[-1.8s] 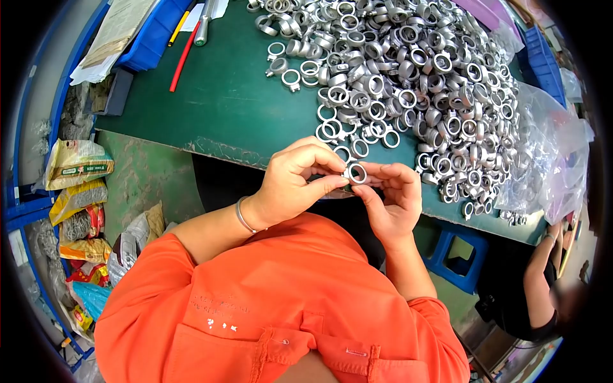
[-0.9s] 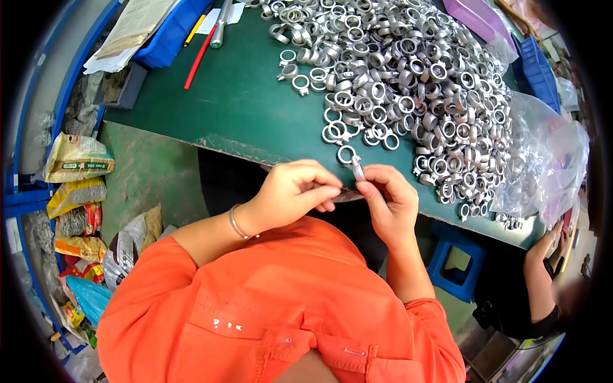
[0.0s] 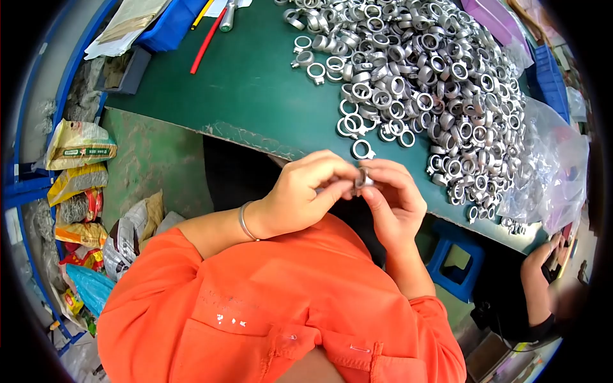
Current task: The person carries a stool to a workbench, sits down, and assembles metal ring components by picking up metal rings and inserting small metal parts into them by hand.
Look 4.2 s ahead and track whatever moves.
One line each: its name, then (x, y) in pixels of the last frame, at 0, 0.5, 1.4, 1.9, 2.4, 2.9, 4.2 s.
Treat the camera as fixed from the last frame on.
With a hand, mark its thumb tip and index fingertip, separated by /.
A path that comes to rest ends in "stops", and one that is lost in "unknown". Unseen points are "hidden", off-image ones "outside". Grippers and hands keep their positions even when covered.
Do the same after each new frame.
silver metal ring: (363, 178) (315, 156) (335, 126) (333, 114) (334, 138) (333, 109) hidden
silver metal ring: (361, 149) (363, 149) (376, 127) (373, 121) (350, 135) hidden hidden
silver metal ring: hidden hidden hidden hidden hidden (377, 111) (347, 139)
left hand: (348, 183)/(356, 176) (330, 158)/(333, 159) (361, 142)/(368, 133) (358, 127)/(361, 120) (352, 109)/(368, 125) (365, 112)/(367, 114) (352, 115)/(364, 121)
right hand: (363, 189)/(371, 168) (360, 159)/(370, 154) (373, 148)/(398, 126) (370, 139)/(397, 113) (370, 145)/(373, 125) (380, 130)/(388, 121) (392, 136)/(387, 123)

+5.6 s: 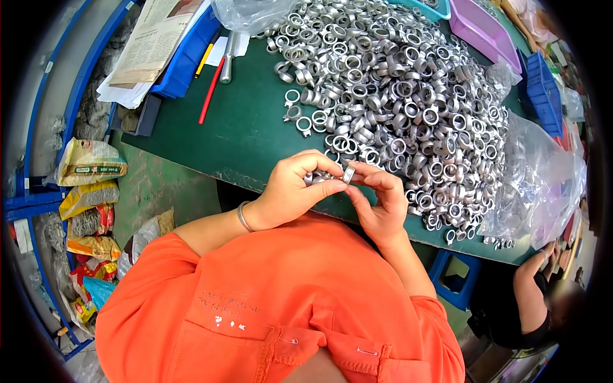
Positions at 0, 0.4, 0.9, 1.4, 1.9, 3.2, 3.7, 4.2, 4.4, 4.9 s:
silver metal ring: (349, 174) (336, 184) (281, 216) hidden hidden hidden hidden hidden hidden hidden
silver metal ring: hidden hidden (367, 167) (368, 179) (359, 180) (332, 171) (318, 175) (317, 181) (317, 182) (322, 195)
silver metal ring: hidden hidden hidden hidden hidden (363, 168) (350, 178) (349, 183) (351, 184) (330, 189)
left hand: (339, 185)/(338, 175) (321, 159)/(344, 172) (281, 206)/(293, 206) (313, 194)/(318, 188) (320, 193)/(325, 184) (335, 170)/(346, 159) (344, 184)/(345, 167) (345, 191)/(345, 179) (346, 190)/(346, 182) (331, 159)/(347, 179)
right hand: (347, 188)/(365, 178) (342, 211)/(338, 204) (367, 179)/(371, 174) (365, 193)/(369, 184) (355, 191)/(374, 178) (366, 176)/(374, 166) (353, 189)/(360, 180) (345, 191)/(349, 184) (347, 192)/(352, 185) (367, 171)/(367, 166)

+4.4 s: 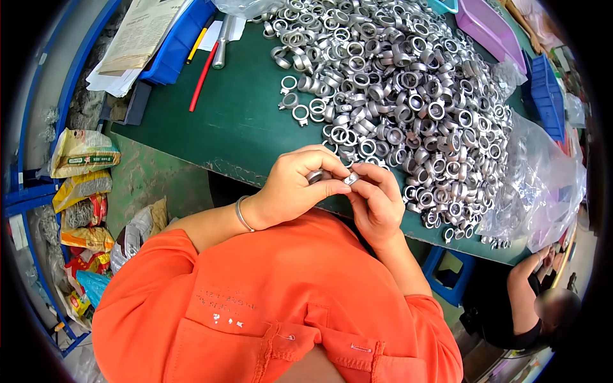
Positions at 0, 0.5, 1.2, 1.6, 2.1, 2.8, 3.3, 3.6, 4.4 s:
silver metal ring: (314, 176) (319, 189) hidden hidden hidden hidden hidden hidden hidden
silver metal ring: (351, 179) (328, 184) hidden hidden hidden hidden hidden hidden hidden
silver metal ring: hidden hidden (356, 164) (349, 165) (327, 176) hidden hidden hidden hidden
silver metal ring: hidden hidden hidden hidden hidden (348, 161) (354, 176) (319, 199) hidden
left hand: (345, 185)/(345, 177) (329, 151)/(346, 173) (344, 171)/(348, 171) (343, 179)/(341, 173) (328, 157)/(341, 159) (340, 168)/(342, 168) (342, 185)/(343, 177) (319, 175)/(343, 174) (302, 155)/(320, 155)
right hand: (346, 187)/(351, 180) (368, 165)/(369, 161) (355, 178)/(384, 166) (367, 172)/(372, 161) (338, 192)/(340, 185) (347, 176)/(353, 172) (352, 186)/(353, 182) (333, 201)/(330, 193) (361, 195)/(367, 189)

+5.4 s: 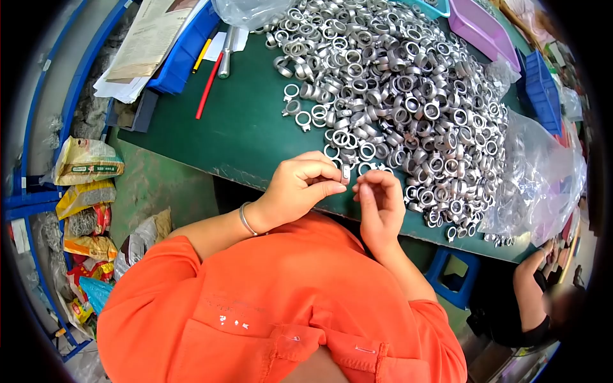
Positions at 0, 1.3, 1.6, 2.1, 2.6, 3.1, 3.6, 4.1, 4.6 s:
silver metal ring: (346, 173) (315, 186) (315, 188) (313, 185) (313, 187) hidden hidden hidden hidden
silver metal ring: (367, 169) (348, 181) (350, 184) (350, 185) (348, 188) (349, 185) (399, 84) hidden hidden
silver metal ring: (385, 171) (385, 171) (385, 171) (385, 171) (385, 171) (385, 171) (385, 171) (385, 171) (370, 176)
left hand: (339, 187)/(340, 180) (340, 194)/(342, 188) (340, 197)/(342, 191) (340, 193)/(341, 186) (343, 200)/(339, 189) (344, 198)/(338, 188) (321, 155)/(319, 163) (335, 190)/(330, 177) (337, 174)/(336, 161)
right hand: (362, 187)/(366, 178) (353, 195)/(356, 185) (347, 198)/(366, 171) (347, 198)/(355, 172) (350, 198)/(344, 178) (349, 198)/(344, 177) (402, 86)/(399, 76) (397, 56)/(393, 55) (373, 192)/(373, 182)

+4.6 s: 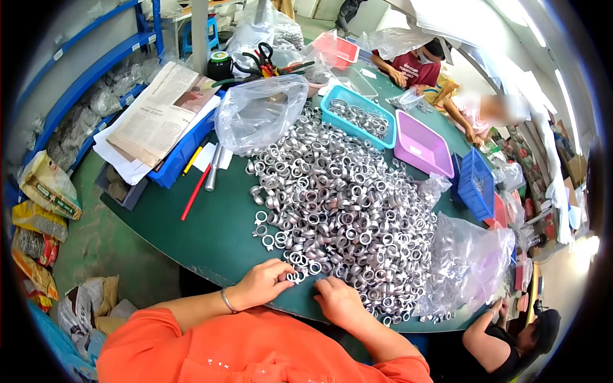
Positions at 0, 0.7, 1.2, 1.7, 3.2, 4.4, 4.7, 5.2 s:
silver metal ring: hidden (274, 288) (275, 289) (273, 289) (277, 292) (270, 303) (248, 310) hidden
silver metal ring: (318, 286) (300, 290) (301, 289) (304, 290) (300, 281) (313, 295) (261, 312) hidden
left hand: (293, 283)/(293, 274) (293, 289)/(295, 292) (296, 296)/(295, 292) (290, 290)/(293, 284) (292, 279)/(296, 287) (289, 285)/(295, 292) (264, 298)/(272, 303) (271, 286)/(279, 286)
right hand: (319, 296)/(320, 289) (300, 301)/(312, 290) (306, 298)/(312, 290) (302, 298)/(310, 283) (379, 327)/(377, 324) (308, 304)/(319, 290) (315, 297)/(307, 292) (304, 293)/(308, 289)

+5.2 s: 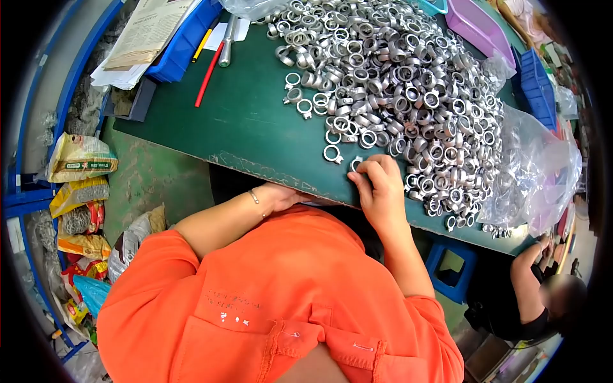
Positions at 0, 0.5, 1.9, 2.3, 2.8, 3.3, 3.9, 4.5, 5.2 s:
silver metal ring: (357, 165) (346, 181) (343, 180) (325, 179) (302, 177) (299, 186) (301, 182) (299, 185) (305, 185)
silver metal ring: (331, 153) (331, 153) (331, 153) (330, 153) (334, 179) (331, 182) (344, 179) (323, 177) (312, 166)
silver metal ring: hidden hidden hidden hidden (364, 140) (364, 140) (364, 140) (364, 154) (364, 168)
left hand: (313, 171)/(324, 170) (327, 200)/(329, 192) (329, 171)/(336, 171) (310, 165)/(313, 171) (320, 176)/(322, 176) (324, 191)/(323, 189) (323, 185)/(321, 181) (323, 195)/(320, 172) (308, 169)/(316, 161)
right hand: (355, 175)/(360, 169) (349, 196)/(356, 184) (350, 189)/(360, 173) (332, 168)/(333, 157) (335, 189)/(342, 186) (330, 190)/(342, 183) (344, 191)/(352, 168) (353, 150)/(350, 137) (366, 174)/(372, 165)

